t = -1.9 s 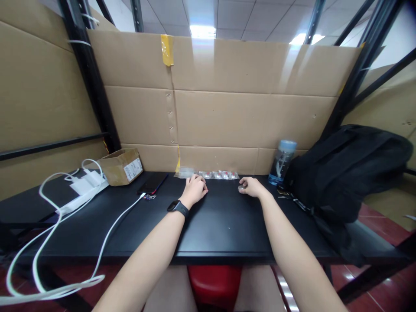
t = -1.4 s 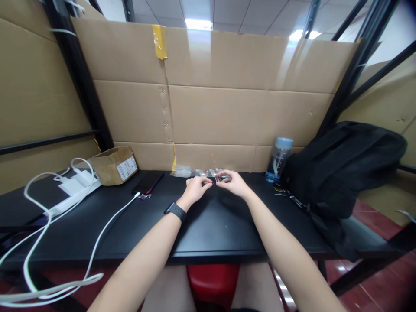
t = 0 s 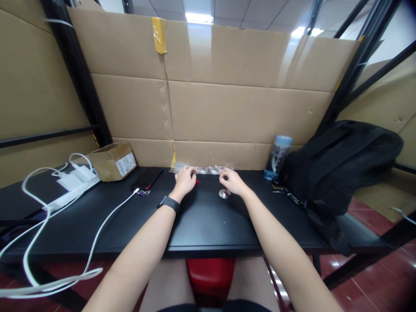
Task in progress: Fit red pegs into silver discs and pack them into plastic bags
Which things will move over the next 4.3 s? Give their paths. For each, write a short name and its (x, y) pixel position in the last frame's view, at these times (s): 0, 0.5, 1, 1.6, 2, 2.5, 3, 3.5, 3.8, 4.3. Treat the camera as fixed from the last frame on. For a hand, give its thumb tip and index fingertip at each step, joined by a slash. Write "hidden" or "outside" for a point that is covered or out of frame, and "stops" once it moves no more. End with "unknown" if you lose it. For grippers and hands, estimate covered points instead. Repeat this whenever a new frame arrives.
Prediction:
silver disc: hidden (238, 184) (238, 183) (225, 175) (212, 173) (211, 172) (212, 173) (212, 173) (210, 180) (212, 185)
red peg: hidden hidden (194, 182) (207, 174) (208, 173) (208, 172) (210, 173) (212, 174) (214, 177) (211, 183)
left hand: (194, 174)/(198, 173) (194, 183)/(194, 182) (193, 182)/(193, 183) (208, 176)/(209, 175) (208, 172)/(209, 173) (207, 172)/(209, 173) (209, 173)/(210, 173) (208, 171)/(209, 173) (215, 180)/(214, 178) (211, 184)/(211, 186)
right hand: (220, 179)/(221, 182) (236, 186)/(237, 182) (236, 187)/(237, 182) (220, 181)/(220, 172) (211, 180)/(213, 167) (209, 180)/(212, 167) (214, 169)/(214, 174) (213, 174)/(214, 179) (214, 177)/(216, 182) (232, 198)/(233, 196)

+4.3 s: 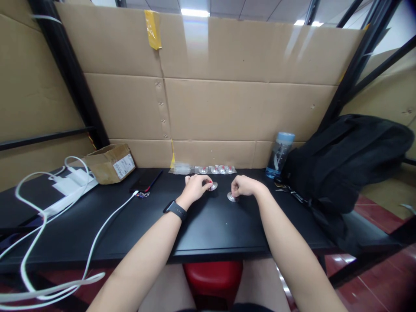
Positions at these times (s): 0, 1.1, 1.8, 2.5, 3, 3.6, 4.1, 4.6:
silver disc: (232, 197) (214, 177) (223, 176) (227, 172) (232, 171) (234, 174) hidden hidden
silver disc: (213, 185) (210, 177) (221, 173) (225, 170) (230, 168) (232, 171) hidden hidden
small clear plastic bag: hidden hidden (182, 171) (182, 164) (221, 186) (225, 189) (219, 184) (218, 184)
left hand: (212, 184)/(212, 186) (209, 177)/(209, 177) (181, 180)/(183, 178) (177, 171)/(183, 164) (217, 192)/(216, 193) (226, 204)/(227, 197) (220, 204)/(222, 194) (220, 206)/(225, 195)
right hand: (234, 198)/(235, 197) (212, 178)/(210, 171) (216, 180)/(217, 168) (219, 178)/(219, 166) (225, 177)/(224, 166) (229, 182)/(228, 173) (228, 195)/(229, 189) (223, 188)/(224, 186)

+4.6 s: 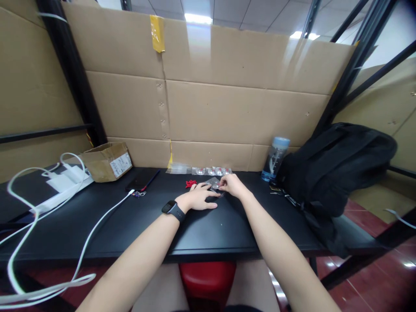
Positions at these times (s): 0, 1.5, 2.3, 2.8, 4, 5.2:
left hand: (216, 207)/(221, 196) (206, 185)/(204, 190) (207, 186)/(209, 178) (205, 184)/(205, 173) (189, 186)/(190, 187) (191, 183)/(196, 186)
right hand: (219, 189)/(220, 188) (220, 184)/(223, 188) (217, 185)/(215, 178) (215, 184)/(217, 176) (231, 182)/(230, 177) (231, 192)/(226, 184)

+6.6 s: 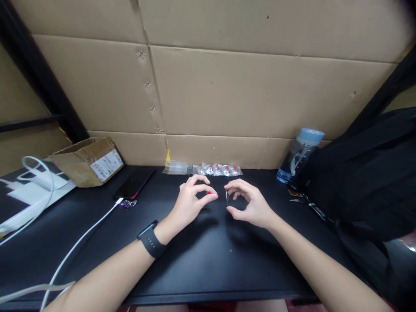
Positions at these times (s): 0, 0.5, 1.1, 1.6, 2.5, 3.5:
silver disc: (227, 197) (226, 198) (226, 197) (225, 206) (224, 210) (219, 201)
red peg: (211, 193) (212, 194) (216, 199) (218, 204) (223, 212) (225, 200)
left hand: (216, 194)/(216, 196) (219, 195)/(219, 197) (223, 200)/(215, 190) (223, 202)/(217, 200) (223, 206)/(219, 209) (224, 210)/(221, 194)
right hand: (230, 209)/(225, 189) (228, 211)/(225, 189) (227, 210)/(226, 189) (226, 218)/(223, 195) (227, 226)/(226, 206) (231, 196)/(229, 202)

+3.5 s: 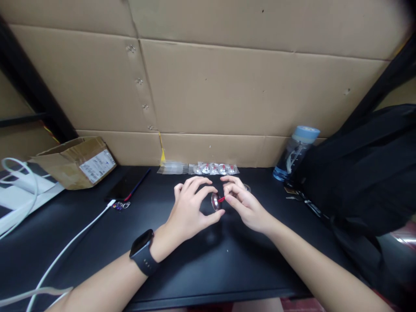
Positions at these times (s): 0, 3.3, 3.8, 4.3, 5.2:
silver disc: (216, 201) (223, 207) stops

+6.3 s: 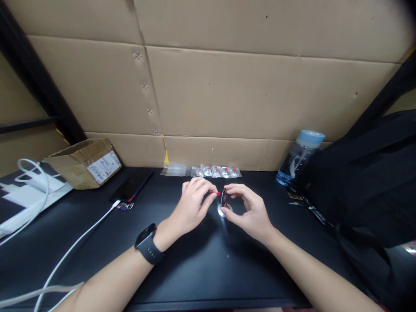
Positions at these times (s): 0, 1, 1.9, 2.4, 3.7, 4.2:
silver disc: (224, 198) (221, 201) (220, 202) (215, 208) (221, 201) (221, 203)
red peg: (217, 193) (217, 202) (222, 204) (222, 205) hidden hidden
left hand: (215, 194)/(216, 196) (216, 200)/(217, 201) (215, 199)/(218, 197) (223, 209)/(221, 209) (220, 199)/(220, 203) (219, 202)/(219, 203)
right hand: (224, 209)/(226, 194) (222, 212)/(226, 197) (224, 202)/(224, 211) (224, 202)/(224, 211) (226, 198)/(225, 195) (224, 201)/(222, 195)

